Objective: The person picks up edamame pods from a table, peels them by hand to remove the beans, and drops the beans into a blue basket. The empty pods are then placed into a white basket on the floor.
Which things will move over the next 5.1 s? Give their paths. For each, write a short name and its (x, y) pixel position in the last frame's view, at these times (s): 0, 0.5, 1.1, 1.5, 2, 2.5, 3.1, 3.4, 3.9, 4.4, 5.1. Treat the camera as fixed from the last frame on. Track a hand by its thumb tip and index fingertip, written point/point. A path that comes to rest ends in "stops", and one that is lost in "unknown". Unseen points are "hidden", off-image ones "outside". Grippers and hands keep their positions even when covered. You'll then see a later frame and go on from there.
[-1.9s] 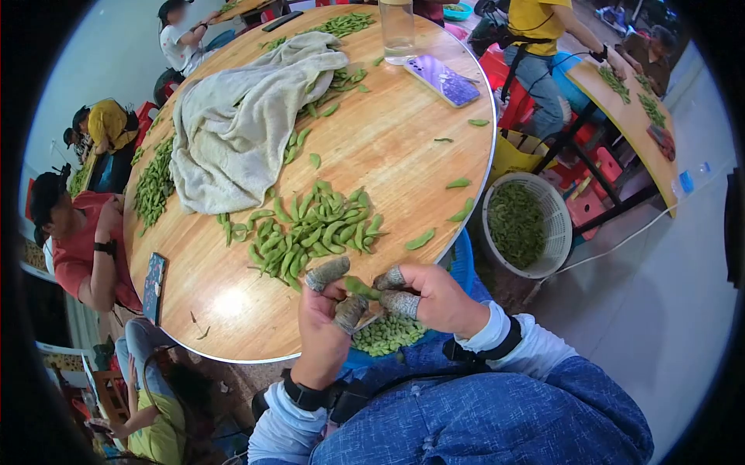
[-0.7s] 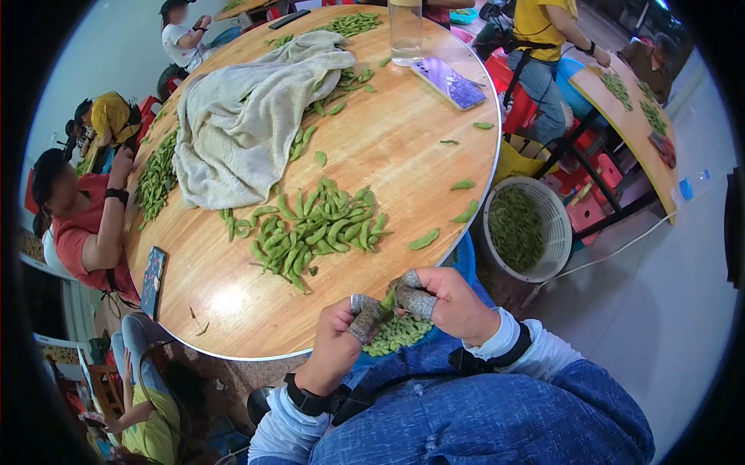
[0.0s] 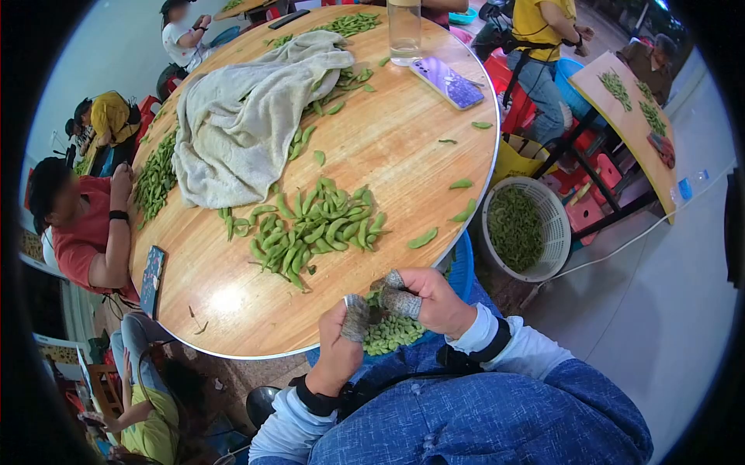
green edamame pod: (375, 299) (373, 303) (370, 298) (371, 300) (381, 298) (372, 295) (363, 304) (359, 310) (370, 327) (376, 335) (472, 247)
left hand: (365, 304)/(372, 311) (371, 319)/(368, 309) (365, 312)/(368, 310) (371, 307)/(374, 309) (373, 320)/(377, 315) (352, 314)/(355, 298) (359, 313)/(366, 308) (353, 315)/(360, 307) (378, 346)/(372, 329) (370, 341)/(377, 334) (374, 353)/(381, 333)
right hand: (384, 303)/(373, 299) (385, 304)/(372, 301) (381, 306)/(371, 303) (385, 302)/(377, 300) (385, 309)/(387, 309) (381, 298)/(377, 298) (382, 320)/(382, 316) (379, 322)/(378, 317) (393, 346)/(394, 335) (395, 354)/(398, 344) (484, 254)/(487, 241)

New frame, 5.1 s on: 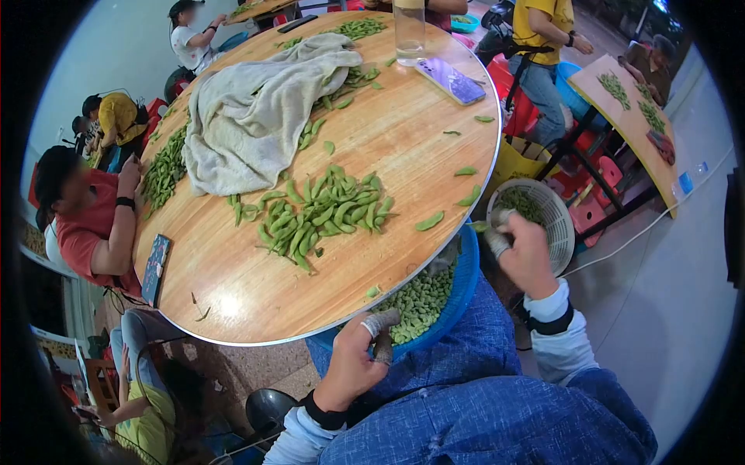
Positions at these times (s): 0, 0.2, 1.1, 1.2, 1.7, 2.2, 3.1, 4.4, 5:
green edamame pod: (430, 222) (430, 222) (392, 264) (387, 269) (362, 295) (380, 302) (373, 304) (383, 320) (380, 306)
left hand: (381, 336)/(389, 313) (374, 302)/(373, 286) (255, 246)/(255, 238) (245, 246)/(243, 239) (353, 307)/(354, 295) (377, 310)/(376, 303) (351, 303)/(369, 312) (369, 315)/(389, 318) (376, 315)/(370, 301)
right hand: (491, 232)/(493, 220) (437, 256)/(435, 242) (434, 258)/(433, 248) (427, 267)/(427, 257) (386, 300)/(373, 293) (392, 304)/(384, 305) (388, 306)/(378, 305) (401, 303)/(391, 309) (395, 309)/(392, 304)

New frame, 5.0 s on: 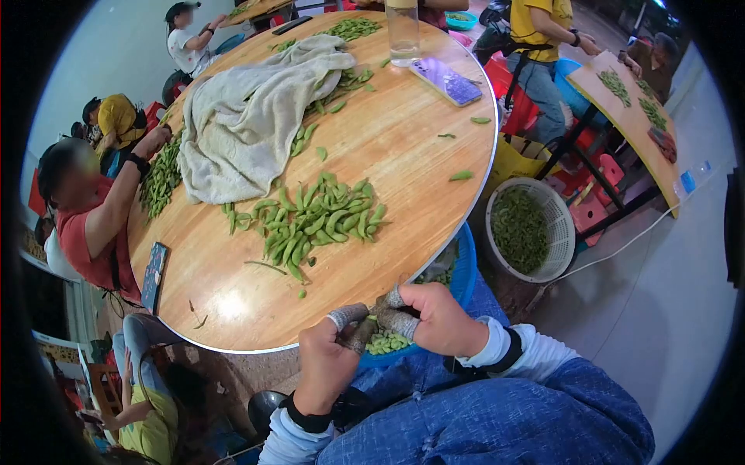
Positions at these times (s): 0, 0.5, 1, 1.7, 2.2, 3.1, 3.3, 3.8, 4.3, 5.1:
left hand: (368, 326)/(361, 312) (372, 329)/(368, 308) (377, 326)/(361, 299) (378, 330)/(390, 325) (376, 333)/(367, 316) (378, 333)/(370, 321) (379, 334)/(371, 321) (370, 328)/(374, 321) (358, 320)/(362, 310) (307, 309)/(314, 291)
right hand: (386, 321)/(383, 316) (384, 325)/(378, 322) (393, 303)/(386, 314) (391, 310)/(383, 308) (390, 323)/(380, 320) (393, 321)/(385, 318) (392, 320)/(385, 316) (387, 327)/(382, 318) (393, 321)/(393, 311) (516, 236)/(512, 231)

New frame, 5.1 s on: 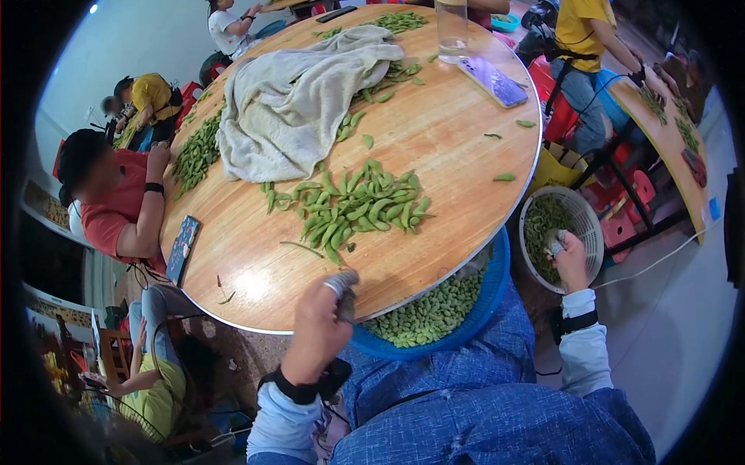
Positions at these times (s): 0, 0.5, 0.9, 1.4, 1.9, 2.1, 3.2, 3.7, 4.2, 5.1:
left hand: (343, 295)/(352, 277) (353, 299)/(357, 283) (328, 267)/(332, 250) (361, 275)/(354, 257) (425, 327)/(429, 318) (418, 323)/(420, 321) (407, 332)/(401, 332) (418, 328)/(413, 313) (413, 323)/(411, 312) (416, 320)/(416, 315)
right hand: (551, 243)/(548, 237) (509, 256)/(506, 253) (386, 289)/(375, 275) (425, 297)/(416, 285) (433, 308)/(423, 304) (440, 301)/(431, 296) (438, 312)/(434, 314) (429, 312)/(417, 308) (438, 323)/(438, 315) (436, 310)/(423, 306)

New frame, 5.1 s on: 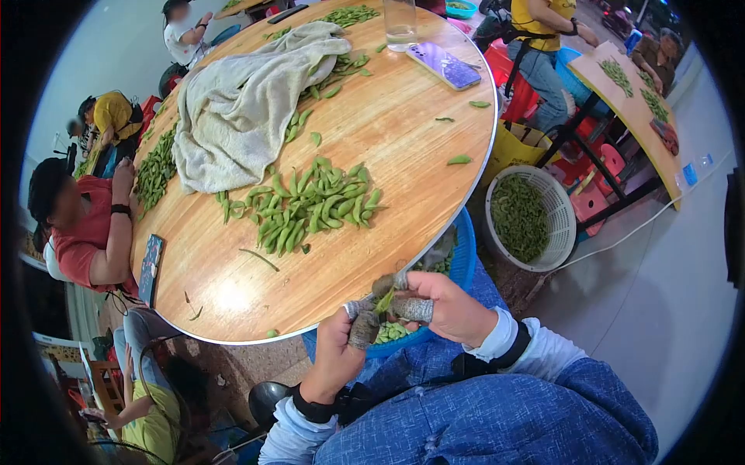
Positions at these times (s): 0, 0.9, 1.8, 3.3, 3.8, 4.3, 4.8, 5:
left hand: (376, 317)/(377, 312) (380, 320)/(366, 301) (375, 319)/(374, 323) (376, 314)/(381, 307) (378, 328)/(377, 315) (385, 344)/(374, 312) (392, 348)/(382, 315) (394, 353)/(385, 318)
right hand: (394, 305)/(381, 302) (389, 307)/(379, 304) (396, 318)/(386, 308) (392, 315)/(387, 308) (492, 249)/(494, 233) (396, 338)/(395, 332) (399, 344)/(395, 338) (400, 343)/(398, 339)

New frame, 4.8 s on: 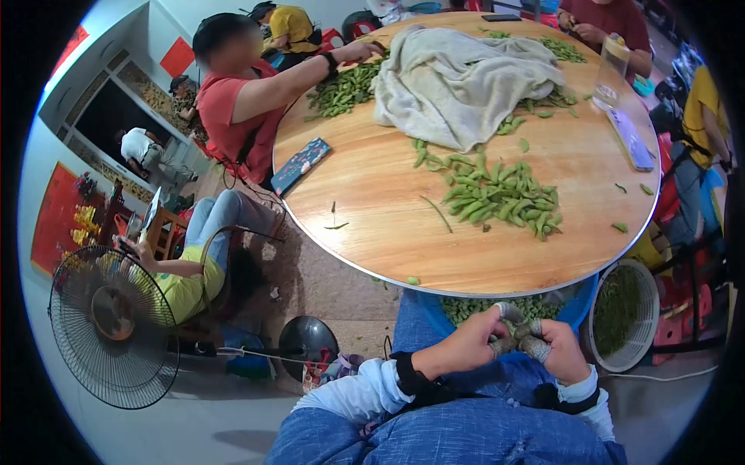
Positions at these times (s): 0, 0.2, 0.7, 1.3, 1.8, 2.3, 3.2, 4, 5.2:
thin green stem: (438, 212) (438, 212) (438, 212) (438, 212) (428, 207) (358, 200) stops
left hand: (508, 347)/(517, 315) (509, 351)/(520, 319) (490, 341)/(509, 319) (465, 312)/(469, 280) (440, 248)/(451, 226) (466, 212)/(467, 198) (453, 210)/(453, 206) (523, 308)/(525, 316) (518, 322)/(524, 318)
right hand: (519, 346)/(517, 339) (518, 346)/(516, 342) (552, 322)/(553, 316) (593, 317)/(592, 317) (594, 320)/(593, 320) (587, 313)/(587, 311) (540, 318)/(536, 300) (540, 314)/(530, 307) (535, 318)/(527, 308)

